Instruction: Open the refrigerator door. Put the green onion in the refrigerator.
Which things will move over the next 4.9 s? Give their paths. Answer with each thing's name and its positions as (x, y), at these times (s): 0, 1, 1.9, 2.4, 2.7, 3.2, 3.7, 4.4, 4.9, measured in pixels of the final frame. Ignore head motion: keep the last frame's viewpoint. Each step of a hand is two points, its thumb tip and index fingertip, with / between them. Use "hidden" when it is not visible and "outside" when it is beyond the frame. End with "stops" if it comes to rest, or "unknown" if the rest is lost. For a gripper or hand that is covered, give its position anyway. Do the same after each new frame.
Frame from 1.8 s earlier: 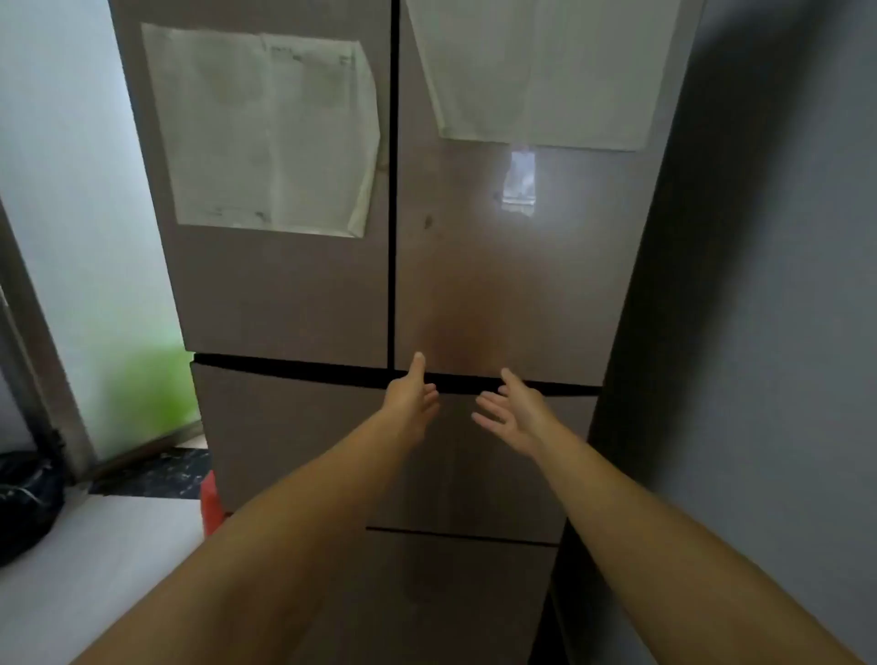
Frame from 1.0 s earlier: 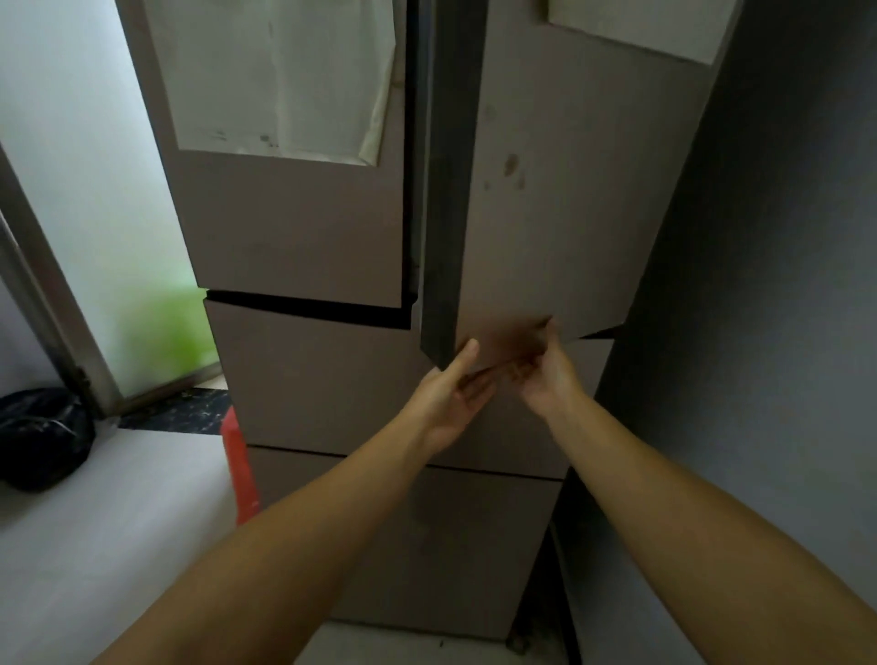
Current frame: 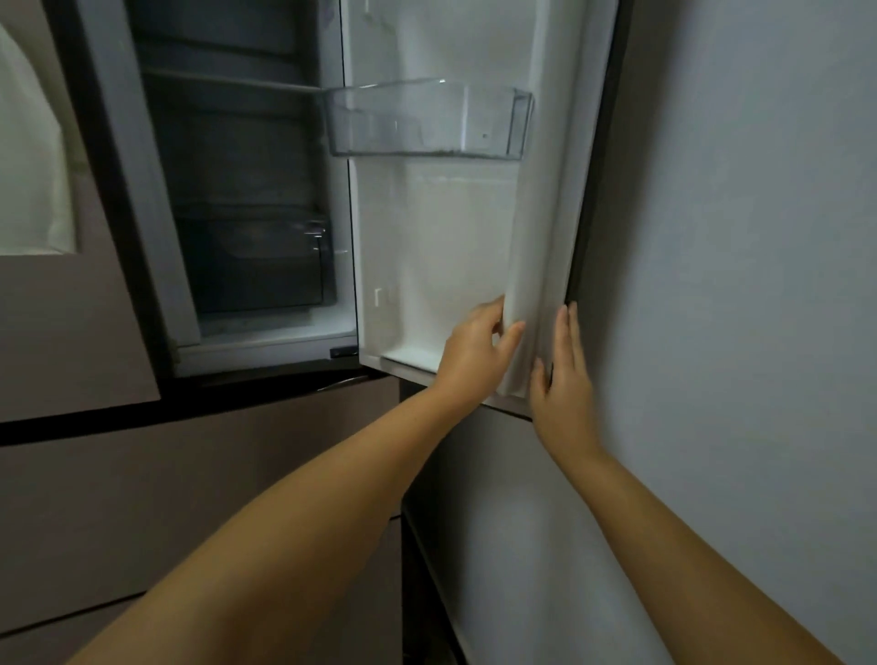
right-hinged upper refrigerator door: (473, 123) (435, 159) (435, 159) hidden hidden hidden hidden hidden hidden
left-hinged upper refrigerator door: (55, 219) (55, 219) outside outside outside outside outside hidden hidden
left hand: (521, 318)/(519, 300) (137, 392)/(167, 408) outside/(52, 424) outside outside unknown
right hand: (541, 357)/(565, 305) (257, 334)/(238, 297) (96, 376)/(84, 300) outside outside outside outside unknown

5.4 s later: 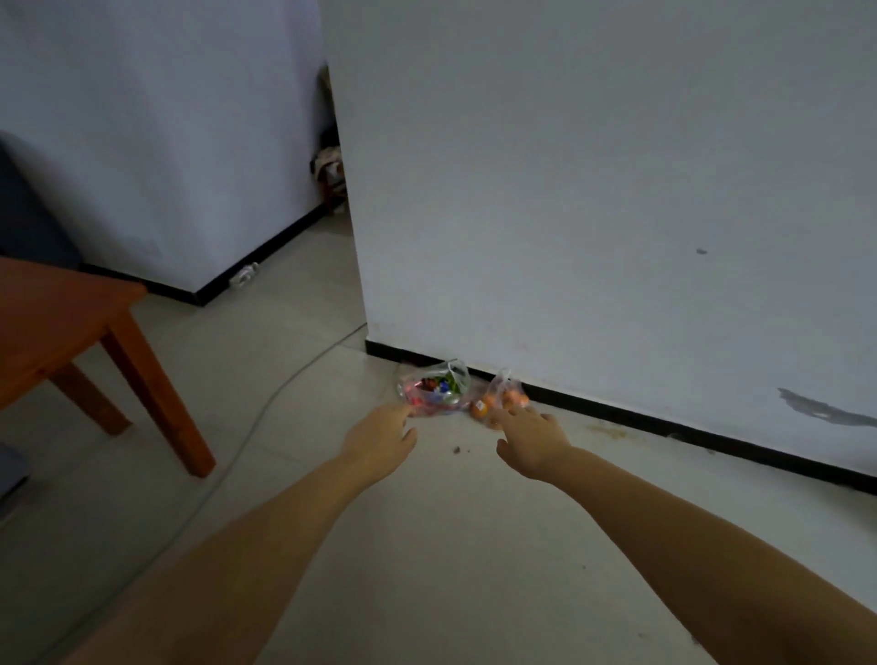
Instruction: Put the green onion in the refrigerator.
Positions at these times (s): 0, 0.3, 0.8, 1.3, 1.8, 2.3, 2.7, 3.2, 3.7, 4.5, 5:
bunch of green onions: hidden hidden hidden hidden (451, 373) (434, 370) (431, 372) (435, 378) (447, 391) (468, 365) (473, 294)
bunch of leafy cilantro: (447, 383) (447, 383) (447, 383) (447, 383) (447, 383) (447, 383) (447, 383) (428, 382) (430, 405) (413, 368) (432, 318)
left hand: (411, 426)/(409, 413) (379, 339)/(383, 332) (404, 304)/(408, 309) (432, 357)/(435, 362) (419, 378)/(415, 379) (403, 372)/(408, 366) (416, 365)/(412, 367) (422, 367)/(424, 380) (429, 382)/(431, 385) (426, 348)/(424, 345) (443, 294)/(441, 291)
right hand: (501, 439)/(491, 411) (444, 354)/(443, 349) (430, 323)/(432, 321) (439, 363)/(433, 364) (445, 383)/(441, 384) (440, 369)/(438, 368) (433, 367)/(428, 364) (429, 372)/(431, 373) (432, 380)/(432, 384) (450, 357)/(452, 356) (468, 281)/(467, 280)

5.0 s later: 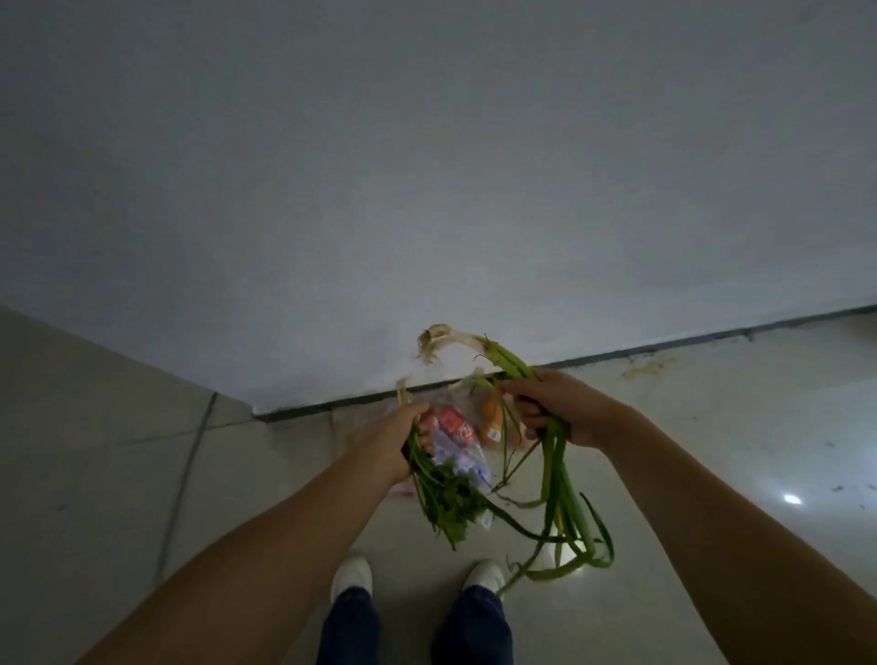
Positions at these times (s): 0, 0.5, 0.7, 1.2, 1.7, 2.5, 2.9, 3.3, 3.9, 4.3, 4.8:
bunch of green onions: (554, 446) outside outside hidden hidden hidden hidden hidden hidden hidden hidden
bunch of leafy cilantro: (438, 483) (625, 381) (678, 403) hidden hidden hidden hidden hidden hidden hidden hidden
left hand: (431, 407)/(432, 418) (642, 249)/(641, 262) (741, 211)/(762, 250) unknown
right hand: (501, 386)/(507, 394) (777, 403)/(744, 425) outside unknown

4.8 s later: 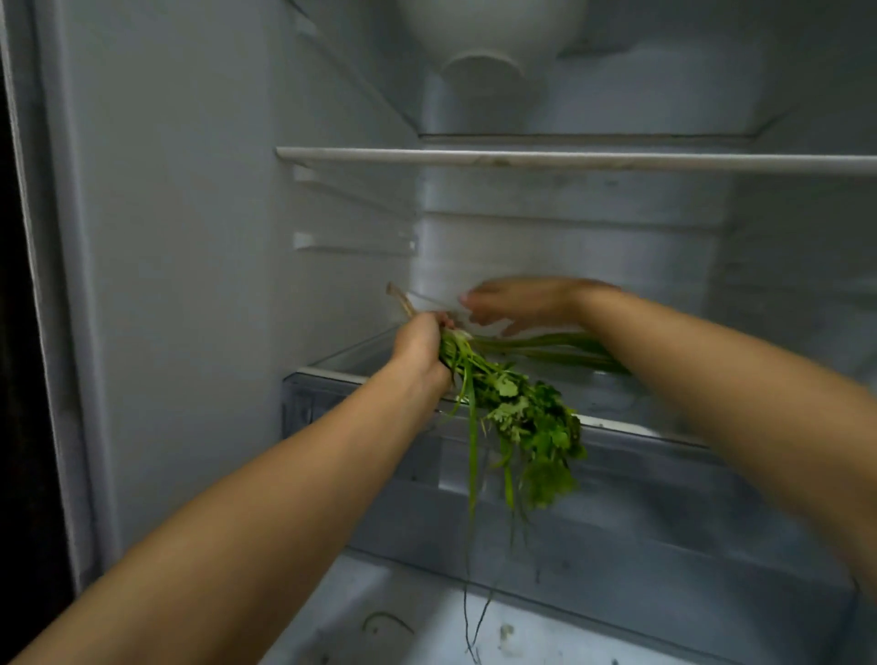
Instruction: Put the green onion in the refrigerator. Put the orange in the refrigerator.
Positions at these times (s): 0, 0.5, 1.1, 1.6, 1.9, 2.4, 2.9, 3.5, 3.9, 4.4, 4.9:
bunch of leafy cilantro: (504, 400) (557, 281) (545, 297) (522, 339) (517, 357) (517, 357) (517, 357) (517, 357) hidden hidden hidden
left hand: (446, 322)/(446, 320) (458, 225)/(426, 238) (517, 313)/(511, 301) (474, 355)/(472, 332) (483, 321)/(494, 291) (516, 348)/(525, 324) outside/(341, 595) unknown
right hand: (458, 299)/(465, 307) (538, 287)/(540, 295) (548, 317)/(549, 303) (581, 370)/(570, 346) (608, 324)/(605, 316) (590, 350)/(586, 327) outside/(467, 579) unknown

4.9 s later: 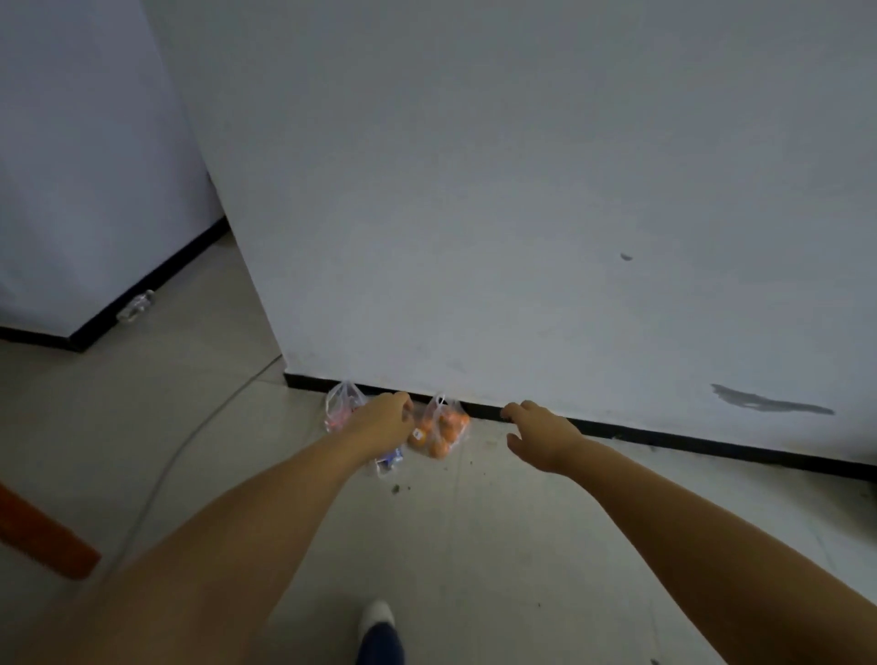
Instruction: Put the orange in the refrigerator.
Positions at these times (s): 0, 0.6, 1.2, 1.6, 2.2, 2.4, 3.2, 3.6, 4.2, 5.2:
small clear plastic bag of oranges: (440, 428) (440, 428) (446, 418) (441, 426) (456, 428) (459, 428) (452, 425) (452, 424) stops
left hand: (408, 416)/(409, 414) (451, 343)/(449, 348) (433, 428)/(437, 426) (442, 426)/(439, 427) (431, 415)/(432, 416) (435, 425)/(436, 429) (424, 426)/(424, 428) (438, 418)/(434, 417) (440, 422)/(448, 409) (447, 439)/(453, 425)
right hand: (508, 434)/(503, 411) (495, 357)/(494, 351) (450, 423)/(443, 418) (452, 422)/(445, 418) (481, 442)/(485, 442) (487, 453)/(482, 447) (483, 429)/(483, 433) (474, 424)/(478, 424) (464, 424)/(468, 415) (458, 433)/(454, 420)

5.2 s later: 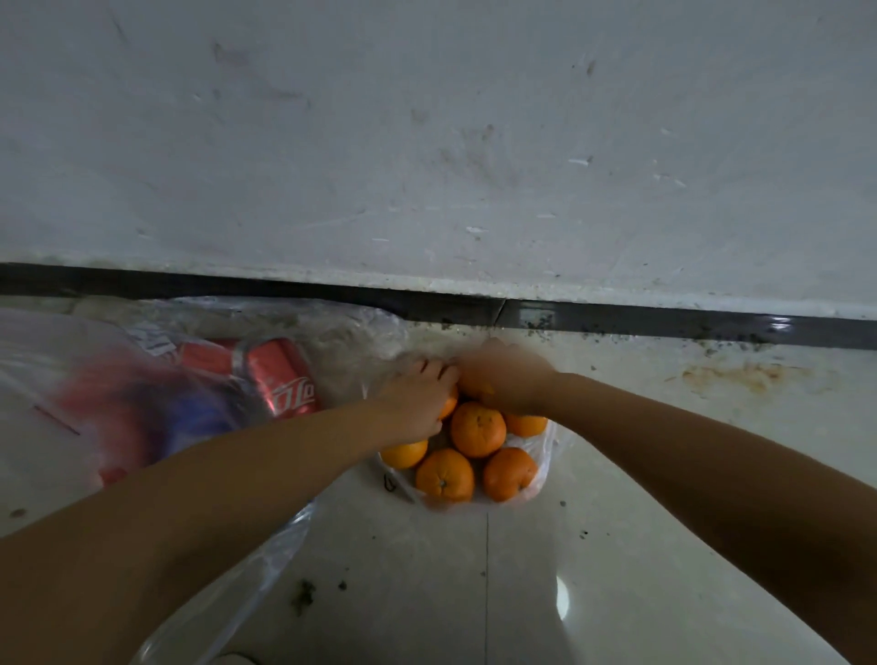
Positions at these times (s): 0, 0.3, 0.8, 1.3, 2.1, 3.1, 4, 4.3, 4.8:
bright orange fruit: (438, 399) (431, 392) (415, 448) hidden hidden hidden hidden hidden hidden
yellowish orange fruit: (481, 376) (476, 377) (497, 430) hidden hidden hidden hidden hidden hidden
left hand: (443, 415)/(457, 368) (438, 415)/(445, 359) (451, 478)/(414, 403) unknown
right hand: (474, 394)/(457, 350) (488, 397)/(454, 350) (480, 471)/(501, 387) unknown

